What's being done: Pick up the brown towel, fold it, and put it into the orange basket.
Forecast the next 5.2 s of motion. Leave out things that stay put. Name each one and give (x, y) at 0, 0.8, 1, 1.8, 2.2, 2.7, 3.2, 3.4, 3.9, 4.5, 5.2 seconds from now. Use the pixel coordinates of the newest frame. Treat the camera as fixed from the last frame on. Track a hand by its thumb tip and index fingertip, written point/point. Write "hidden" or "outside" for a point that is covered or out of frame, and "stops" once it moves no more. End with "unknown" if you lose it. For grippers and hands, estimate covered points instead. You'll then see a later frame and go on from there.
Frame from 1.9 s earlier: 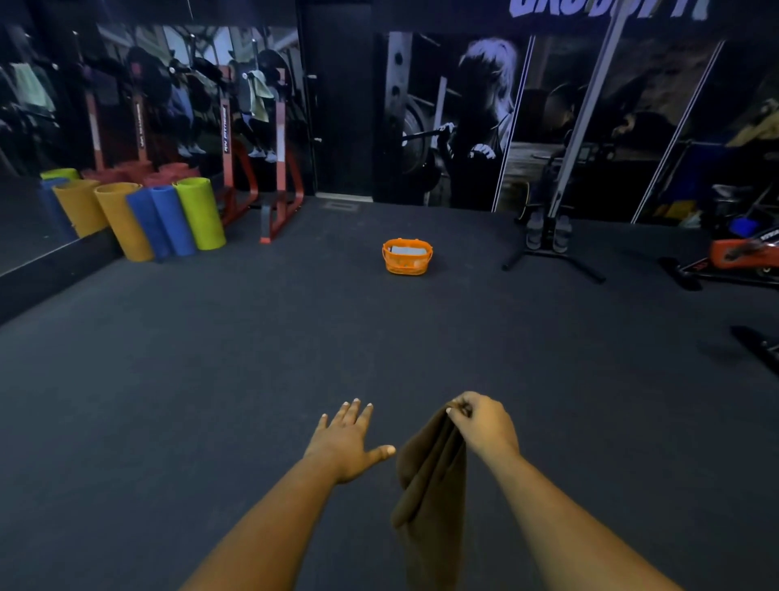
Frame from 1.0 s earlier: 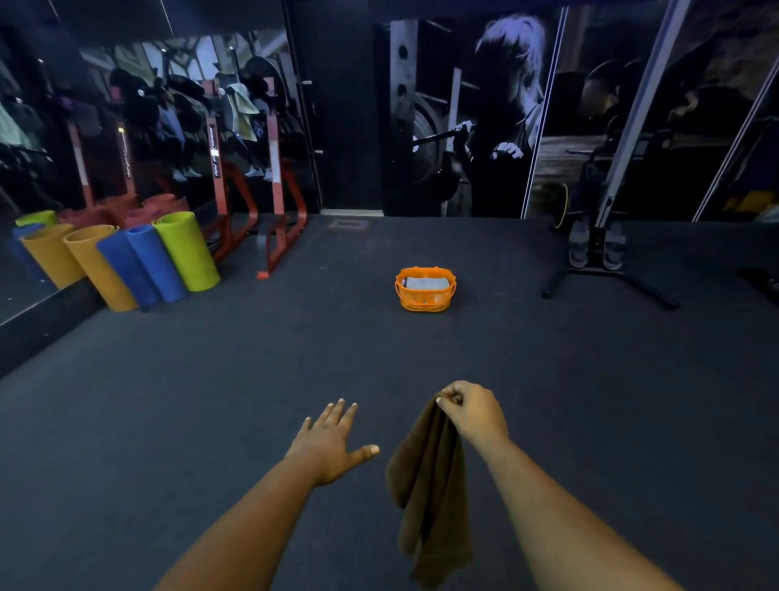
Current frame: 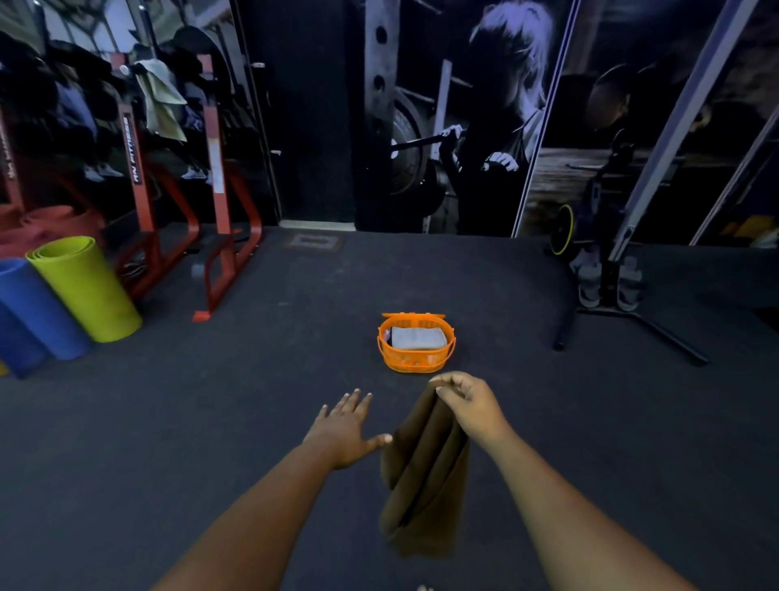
brown towel: (425, 472) (419, 297) (411, 284) (417, 263) (415, 260) (442, 251) (436, 245) (427, 251) (420, 250) stops
left hand: (393, 429)/(368, 385) (387, 286)/(384, 286) (396, 262)/(398, 260) (388, 256)/(391, 258) (385, 242)/(378, 244) (350, 242)/(348, 248) (421, 245)/(421, 240) (406, 258)/(401, 261) (382, 229)/(383, 232) (400, 219)/(396, 222) (417, 225)/(410, 210)
right hand: (438, 388)/(428, 382) (460, 260)/(456, 257) (465, 270)/(460, 267) (432, 238)/(436, 233) (448, 226)/(452, 229) (468, 221)/(469, 220) (432, 214)/(424, 214) (450, 202)/(443, 199) (460, 216)/(456, 209) (439, 232)/(431, 221) (419, 221)/(429, 223)

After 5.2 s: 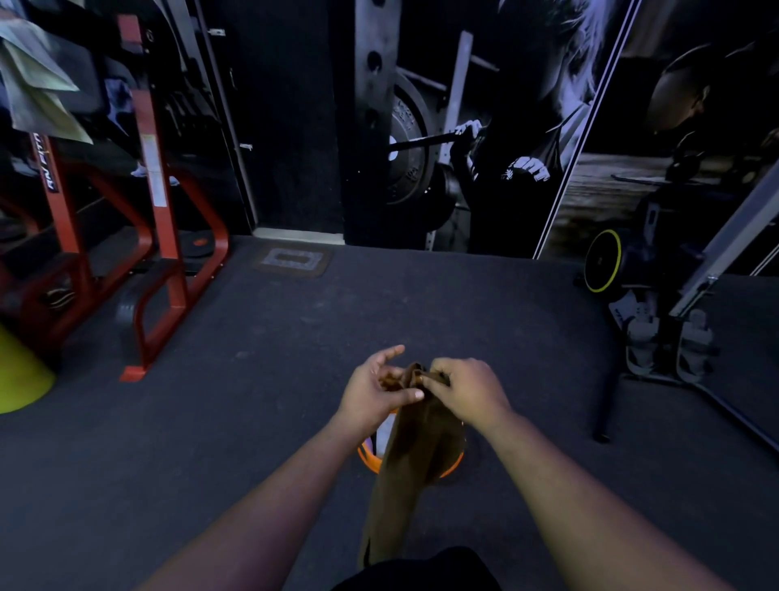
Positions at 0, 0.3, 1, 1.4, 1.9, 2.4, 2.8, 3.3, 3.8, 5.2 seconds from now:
brown towel: (411, 457) (408, 465) (415, 411) (432, 364) (407, 384) (442, 396) (437, 372) (423, 379) (429, 381) (424, 375)
left hand: (414, 393)/(401, 350) (380, 382)/(381, 352) (360, 345)/(354, 321) (386, 326)/(388, 318) (396, 326)/(401, 328) (400, 365)/(402, 355) (392, 335)/(398, 338) (377, 296)/(357, 283) (380, 319)/(363, 298) (380, 340)/(381, 334)
right hand: (419, 378)/(438, 385) (439, 408)/(457, 405) (475, 368)/(489, 366) (503, 273)/(523, 257) (465, 347)/(459, 336) (507, 306)/(494, 307) (495, 316)/(487, 313) (487, 322)/(493, 324) (488, 323)/(497, 298) (476, 313)/(476, 304)

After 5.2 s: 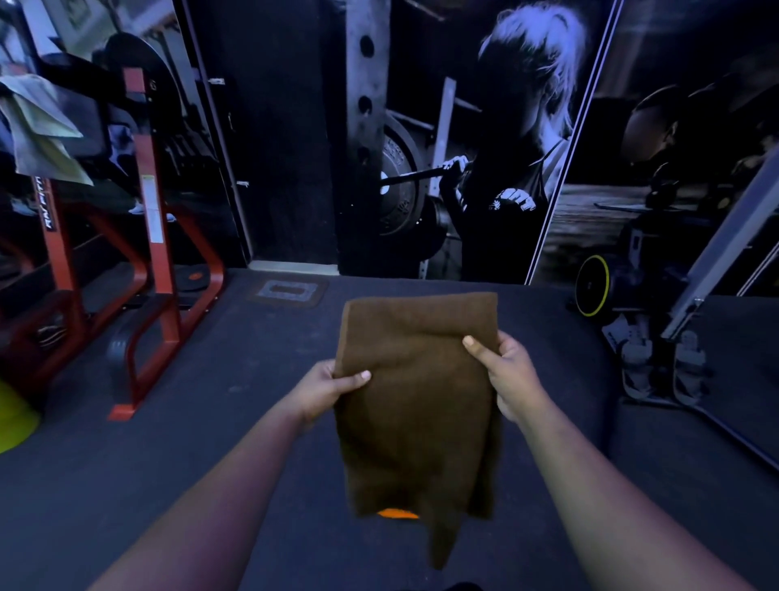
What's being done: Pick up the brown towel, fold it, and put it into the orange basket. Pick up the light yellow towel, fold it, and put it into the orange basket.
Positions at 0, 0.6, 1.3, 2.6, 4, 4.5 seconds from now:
brown towel: (417, 408) (396, 427) (374, 441) (407, 451) (402, 479) (402, 479)
left hand: (373, 374)/(374, 367) (364, 363)/(332, 360) (340, 424)/(351, 393) (385, 464)/(395, 453) (386, 433)/(368, 421) (293, 354)/(257, 343)
right hand: (467, 345)/(467, 335) (444, 378)/(456, 361) (410, 426)/(413, 405) (435, 465)/(426, 458) (397, 420)/(405, 414) (310, 336)/(317, 322)

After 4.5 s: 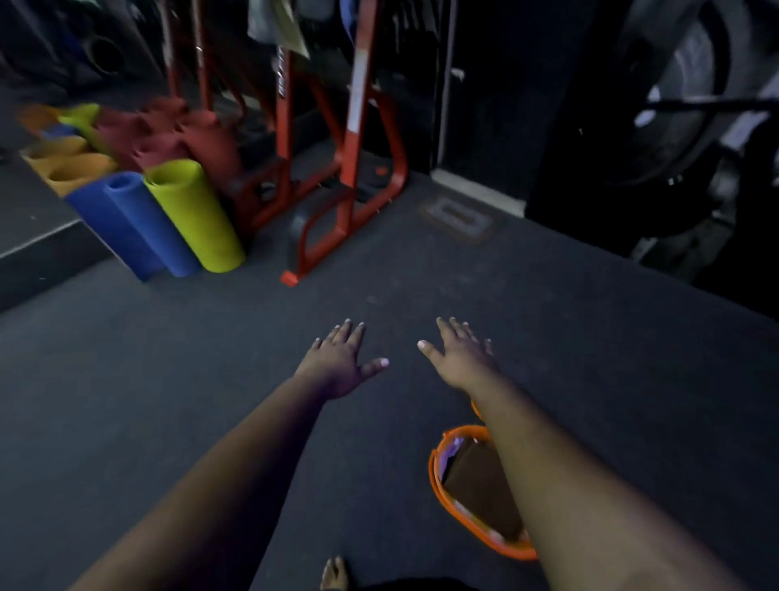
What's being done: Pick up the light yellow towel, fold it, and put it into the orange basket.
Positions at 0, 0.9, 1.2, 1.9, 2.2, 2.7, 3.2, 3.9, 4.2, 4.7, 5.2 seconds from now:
light yellow towel: (280, 24) (280, 24) (280, 24) (280, 24) (280, 24) outside outside outside (290, 86) (298, 269) (251, 361)
left hand: (387, 358)/(360, 317) (231, 154)/(206, 113) (251, 108)/(227, 75) (227, 47)/(207, 25) (220, 19)/outside (246, 5)/outside (246, 2)/outside (235, 43)/(224, 26) (234, 87)/(230, 72) (247, 187)/(258, 172) (209, 288)/(248, 262)
right hand: (421, 340)/(441, 316) (264, 134)/(294, 111) (273, 89)/(296, 72) (247, 36)/(264, 24) (243, 5)/outside outside outside (281, 30)/(286, 35) (295, 93)/(298, 96) (291, 201)/(296, 206) (240, 322)/(246, 327)

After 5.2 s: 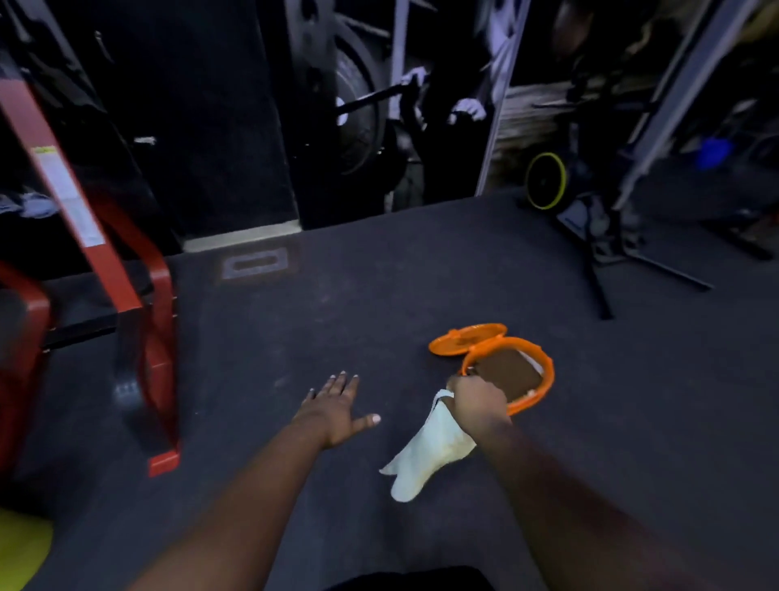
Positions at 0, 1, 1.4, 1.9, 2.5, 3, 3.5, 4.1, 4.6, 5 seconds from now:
light yellow towel: (428, 448) outside outside (752, 469) (713, 364) (706, 370) (682, 361) (701, 364) (690, 353) (667, 337)
left hand: (379, 417)/(354, 371) (577, 551)/(542, 464) (692, 534)/(642, 449) (735, 416)/(720, 413) (702, 340)/(693, 337) (673, 302)/(680, 305) (605, 293)/(604, 307) (675, 318)/(681, 314) (679, 308)/(675, 305) (635, 277)/(635, 284)
right hand: (450, 395)/(452, 396) (676, 551)/(689, 550) outside (778, 406)/outside (766, 343)/(767, 350) (738, 361)/(761, 364) (746, 343)/(753, 344) (713, 321)/(706, 312) (693, 306)/(694, 305) (714, 288)/(730, 285)

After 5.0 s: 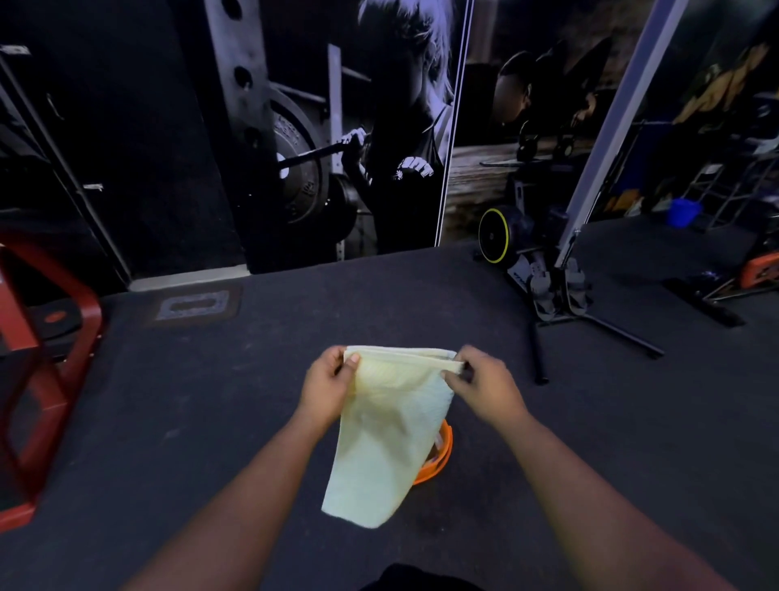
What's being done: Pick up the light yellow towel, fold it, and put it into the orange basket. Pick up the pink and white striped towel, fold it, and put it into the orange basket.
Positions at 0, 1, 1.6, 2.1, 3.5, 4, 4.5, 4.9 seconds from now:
light yellow towel: (387, 429) (402, 432) (432, 403) (426, 401) (397, 420) (395, 428) stops
left hand: (355, 357)/(357, 365) (376, 365)/(359, 361) (396, 390)/(395, 341) (392, 376)/(386, 352) (389, 446)/(390, 444) (379, 432)/(375, 424) (396, 446)/(383, 433) (397, 440)/(384, 428)
right hand: (444, 374)/(453, 373) (465, 369)/(481, 357) (474, 396)/(475, 380) (462, 368)/(456, 350) unknown

